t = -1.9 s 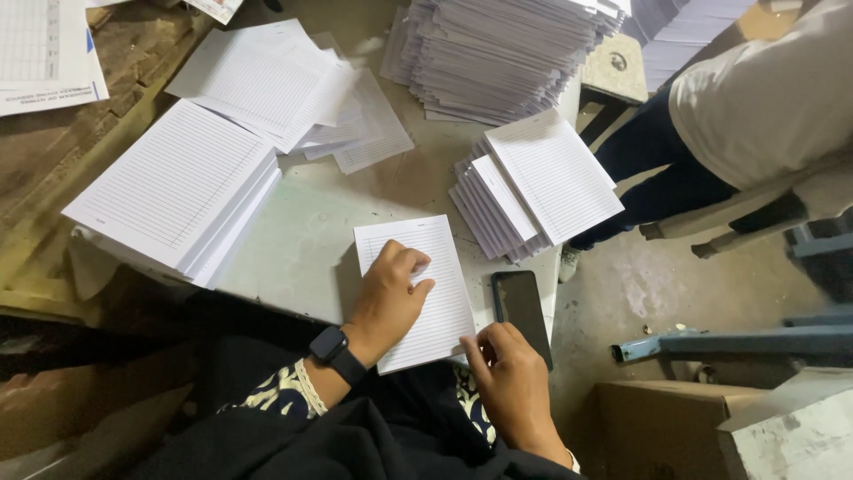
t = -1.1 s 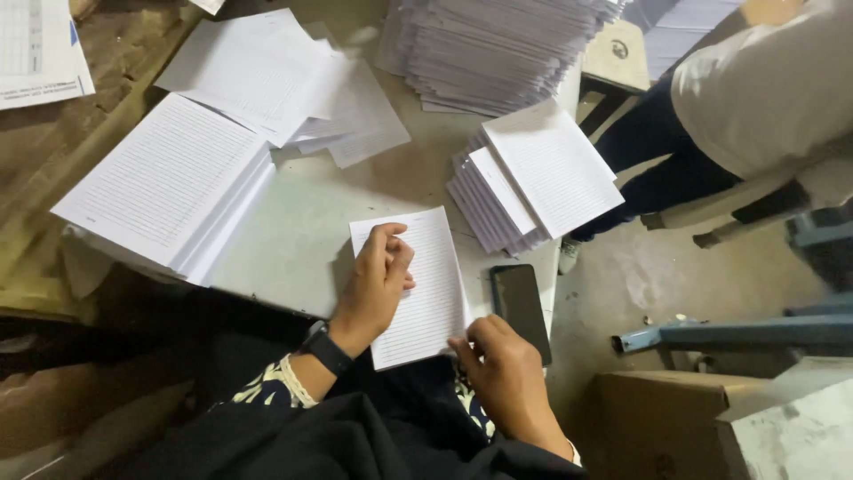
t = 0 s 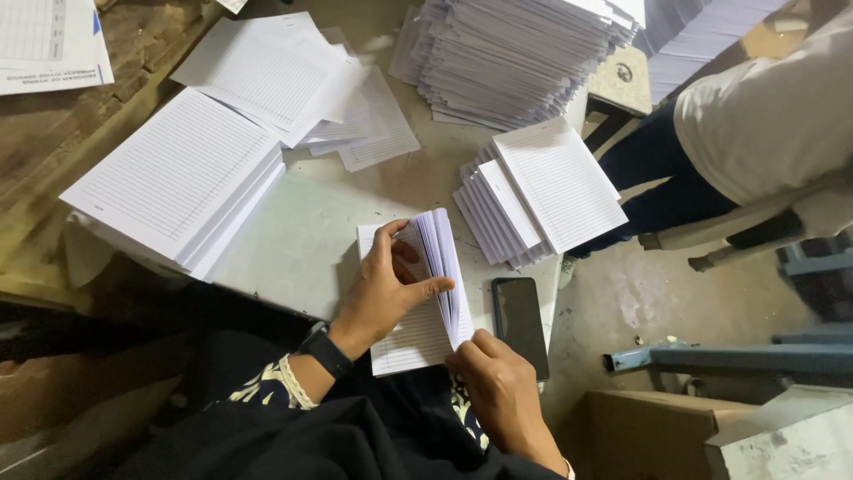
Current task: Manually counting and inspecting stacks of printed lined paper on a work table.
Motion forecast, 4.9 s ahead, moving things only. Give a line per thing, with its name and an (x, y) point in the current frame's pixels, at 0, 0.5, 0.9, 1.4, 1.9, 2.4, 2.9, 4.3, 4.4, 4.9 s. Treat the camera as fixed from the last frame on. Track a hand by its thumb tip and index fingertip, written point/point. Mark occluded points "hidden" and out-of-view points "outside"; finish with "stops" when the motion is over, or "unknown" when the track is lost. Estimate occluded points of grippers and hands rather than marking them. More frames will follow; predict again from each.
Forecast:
left hand: (449, 285)/(408, 226) (444, 289)/(406, 223) (445, 289)/(404, 222) (443, 287)/(401, 218) (442, 286)/(378, 201) (441, 287)/(388, 199) (439, 289)/(399, 206) stops

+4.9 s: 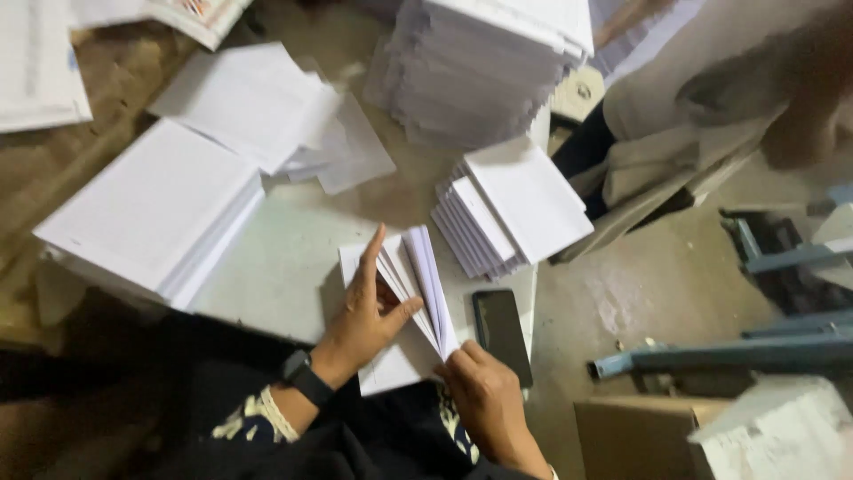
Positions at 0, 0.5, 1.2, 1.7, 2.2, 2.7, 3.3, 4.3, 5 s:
left hand: (420, 303)/(379, 230) (420, 304)/(379, 233) (417, 286)/(401, 285) (427, 295)/(398, 284) (429, 296)/(401, 284) (426, 295)/(402, 284) (401, 295)/(405, 283) (404, 292)/(374, 240) (422, 293)/(396, 279)

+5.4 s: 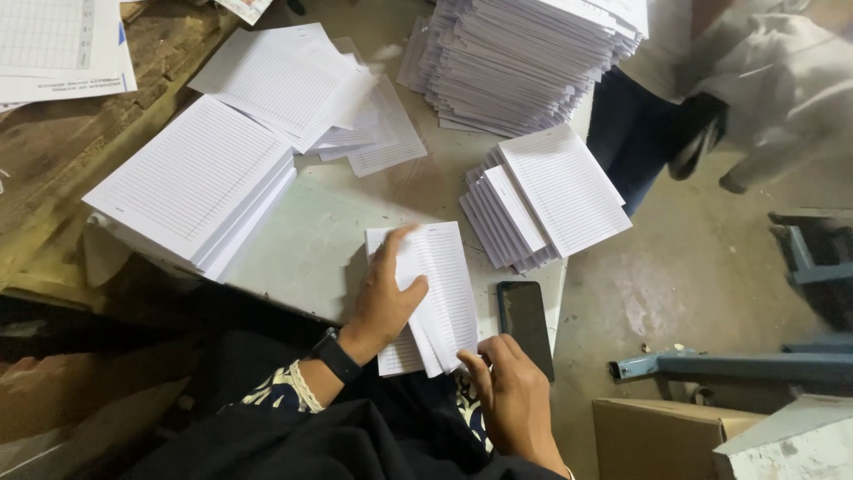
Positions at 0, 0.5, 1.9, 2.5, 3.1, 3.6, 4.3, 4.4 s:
left hand: (420, 277)/(416, 229) (454, 281)/(428, 266) (449, 273)/(429, 265) (429, 273)/(410, 232) (448, 278)/(426, 269) (439, 271)/(421, 265) (446, 274)/(425, 263) (446, 274)/(425, 263)
right hand: (465, 355)/(481, 365) (464, 364)/(470, 378) (463, 365)/(456, 372) (461, 358)/(472, 380) (456, 362)/(455, 374) stops

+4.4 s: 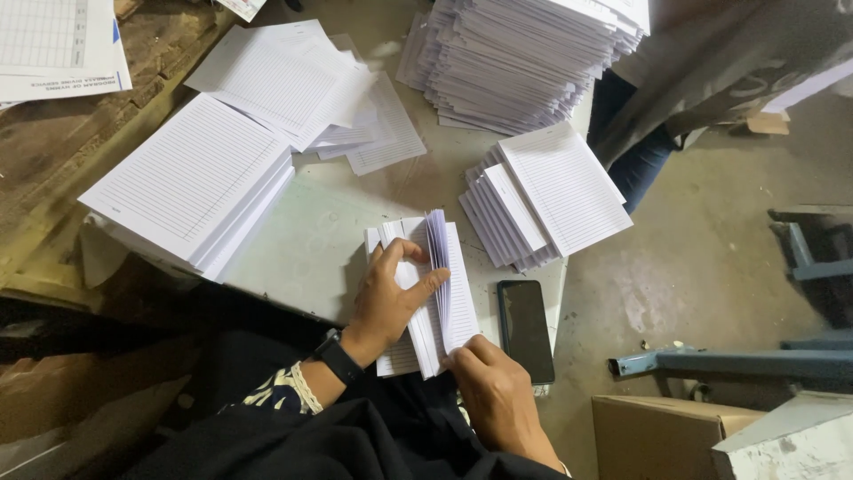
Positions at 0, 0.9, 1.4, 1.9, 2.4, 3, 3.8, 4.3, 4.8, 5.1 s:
thick stack of lined paper: (422, 297) (423, 297) (424, 297) (423, 298) (423, 298) (422, 298) (423, 298) (424, 296) (422, 301) (451, 283)
thin batch of lined sheets: hidden hidden hidden hidden hidden hidden hidden hidden (425, 294) (389, 290)
left hand: (444, 273)/(424, 262) (425, 272)/(415, 257) (418, 275)/(433, 252) (444, 274)/(424, 258) (444, 272)/(423, 256) (420, 272)/(407, 232) (446, 275)/(421, 265) (426, 270)/(416, 265) (438, 294)/(418, 241) (346, 304)/(318, 255)
right hand: (455, 361)/(451, 369) (458, 361)/(452, 373) (455, 358)/(466, 372) (455, 363)/(450, 371) (454, 361)/(451, 369) (459, 353)/(472, 362) (455, 364)/(451, 370) (448, 363)/(479, 386) (461, 343)/(464, 303) (422, 350)/(434, 316)

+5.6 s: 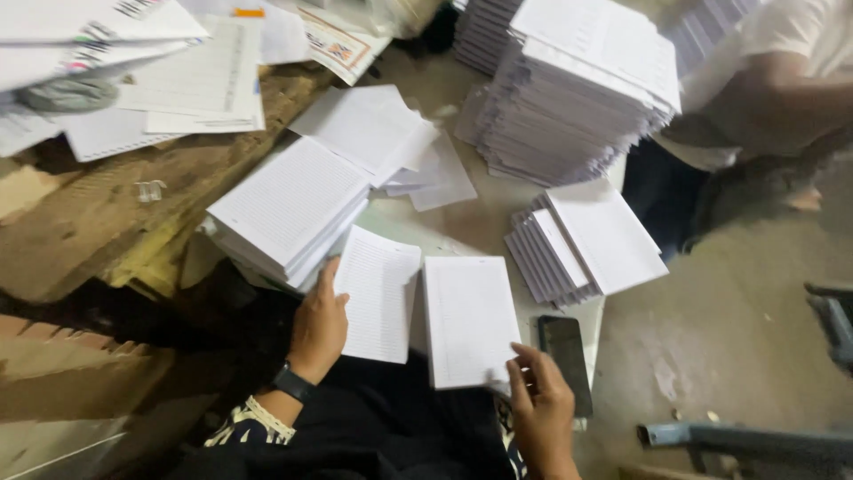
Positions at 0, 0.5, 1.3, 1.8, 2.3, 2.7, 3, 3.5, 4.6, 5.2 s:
left hand: (344, 297)/(338, 259) (450, 316)/(460, 294) (494, 315)/(495, 308) (494, 315)/(492, 309) (485, 303)/(489, 300) (477, 298)/(486, 298) (492, 292)/(481, 285) (520, 322)/(482, 273) (513, 320)/(479, 273) (508, 320)/(476, 262)
right hand: (512, 366)/(510, 350) (518, 382)/(524, 386) (518, 376)/(530, 387) (521, 372)/(530, 388) (515, 371)/(527, 390) (511, 377)/(524, 389) (514, 378)/(528, 392) (513, 394)/(512, 395) (515, 388)/(517, 396) (515, 384)/(517, 394)

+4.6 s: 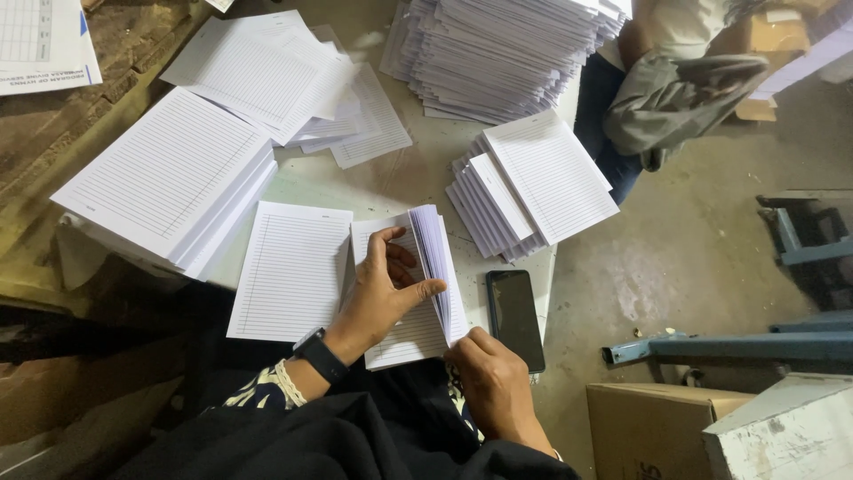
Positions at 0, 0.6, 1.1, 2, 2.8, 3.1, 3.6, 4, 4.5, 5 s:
left hand: (443, 287)/(405, 234) (439, 286)/(400, 222) (444, 282)/(413, 267) (421, 276)/(390, 218) (437, 281)/(410, 259) (430, 277)/(381, 221) (441, 280)/(411, 259) (437, 278)/(411, 260) (416, 275)/(397, 230) (437, 277)/(409, 260)

